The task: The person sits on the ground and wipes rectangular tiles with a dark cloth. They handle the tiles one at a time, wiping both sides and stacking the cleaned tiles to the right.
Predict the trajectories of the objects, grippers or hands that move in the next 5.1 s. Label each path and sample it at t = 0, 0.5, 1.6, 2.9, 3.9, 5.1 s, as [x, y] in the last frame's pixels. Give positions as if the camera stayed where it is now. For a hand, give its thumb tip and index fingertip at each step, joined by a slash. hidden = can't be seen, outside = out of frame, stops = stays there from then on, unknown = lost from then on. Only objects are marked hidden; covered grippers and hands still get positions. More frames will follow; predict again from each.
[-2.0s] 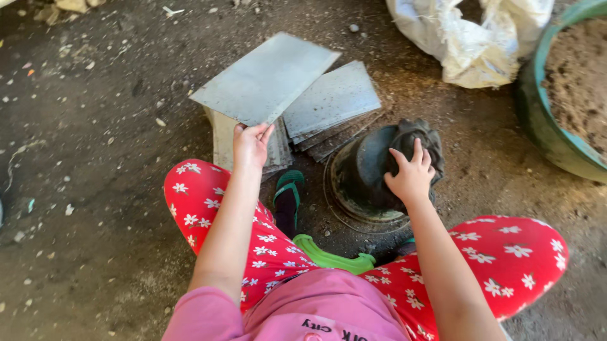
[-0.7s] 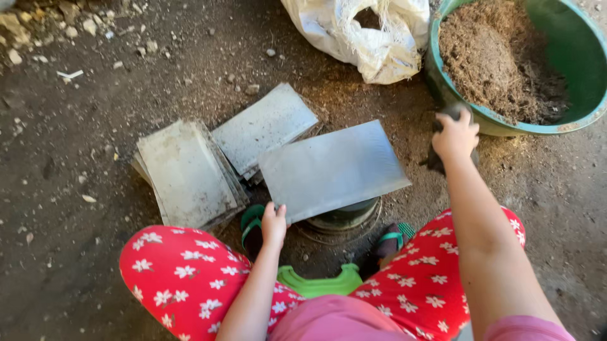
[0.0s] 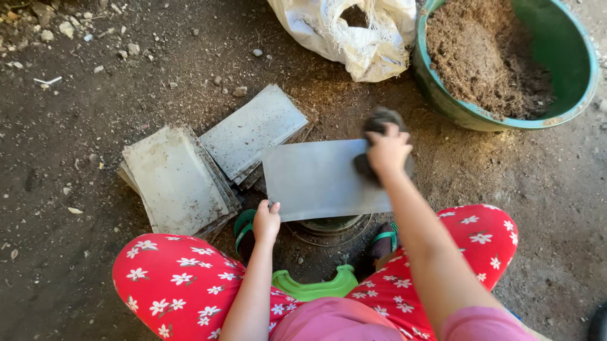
rectangular gray tile: [327, 179] [331, 177] [319, 175] [318, 171] [328, 187] [326, 136]
dark cloth: [379, 145] [424, 147] [418, 140] [410, 160] [424, 158] [417, 155]
left hand: [277, 203]/[270, 203] [282, 144]/[265, 133] [331, 224]/[323, 219] [262, 186]/[263, 186] [262, 185]/[260, 187] [258, 147]/[259, 144]
right hand: [375, 150]/[367, 138] [434, 138]/[433, 119] [425, 140]/[437, 112] [407, 165]/[401, 152] [423, 147]/[417, 133] [435, 147]/[437, 124]

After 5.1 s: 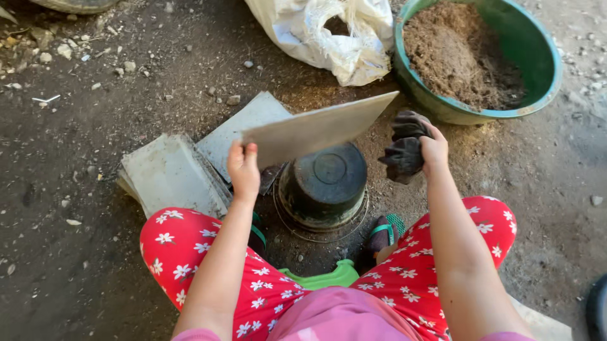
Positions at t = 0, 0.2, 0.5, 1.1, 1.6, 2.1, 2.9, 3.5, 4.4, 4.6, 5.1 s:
rectangular gray tile: [318, 130] [313, 158] [309, 158] [306, 157] [332, 170] [323, 175] [315, 181] [331, 168] [337, 169] [337, 169] [324, 174]
dark cloth: [405, 147] [411, 154] [409, 157] [401, 146] [282, 190] [408, 149] [357, 141] [315, 181] [417, 126] [389, 109] [419, 117]
left hand: [254, 143]/[255, 140] [287, 185]/[295, 183] [290, 223]/[299, 216] [290, 207]/[282, 200] [275, 206]/[277, 202] [274, 205]/[276, 205] [259, 196]/[258, 201] [271, 201]/[270, 207] [340, 184]/[346, 183] [358, 108]/[381, 121] [335, 142]/[328, 106]
right hand: [420, 138]/[420, 117] [423, 144]/[424, 125] [423, 147]/[425, 129] [426, 140]/[415, 126] [276, 209]/[264, 196] [400, 151]/[395, 141] [341, 148]/[333, 139] [312, 200]/[303, 188] [436, 130]/[437, 96] [404, 140]/[400, 111] [425, 126]/[427, 97]

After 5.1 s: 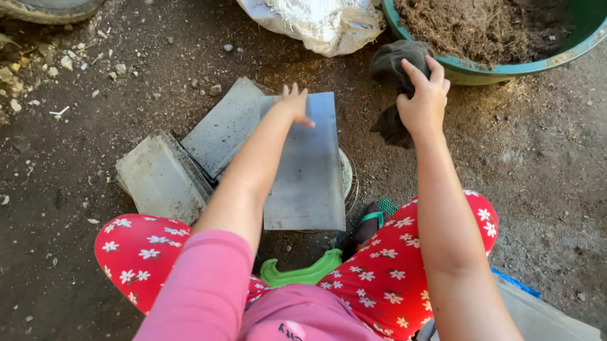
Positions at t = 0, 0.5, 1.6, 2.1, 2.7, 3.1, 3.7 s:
rectangular gray tile: [303, 163] [313, 169] [306, 173] [306, 157] [299, 162] [297, 138] [255, 122]
dark cloth: [398, 90] [394, 99] [403, 110] [271, 179] [383, 96] [238, 125] [360, 118]
left hand: [315, 126]/[307, 86] [270, 142]/[242, 137] [246, 190]/[249, 197] [239, 189]/[240, 196] [237, 171]/[242, 175] [226, 170]/[224, 163] [205, 173]/[205, 180]
right hand: [407, 99]/[404, 64] [401, 104]/[398, 73] [381, 99]/[376, 91] [267, 204]/[253, 188] [382, 112]/[371, 87] [257, 144]/[235, 134] [380, 103]/[372, 89]

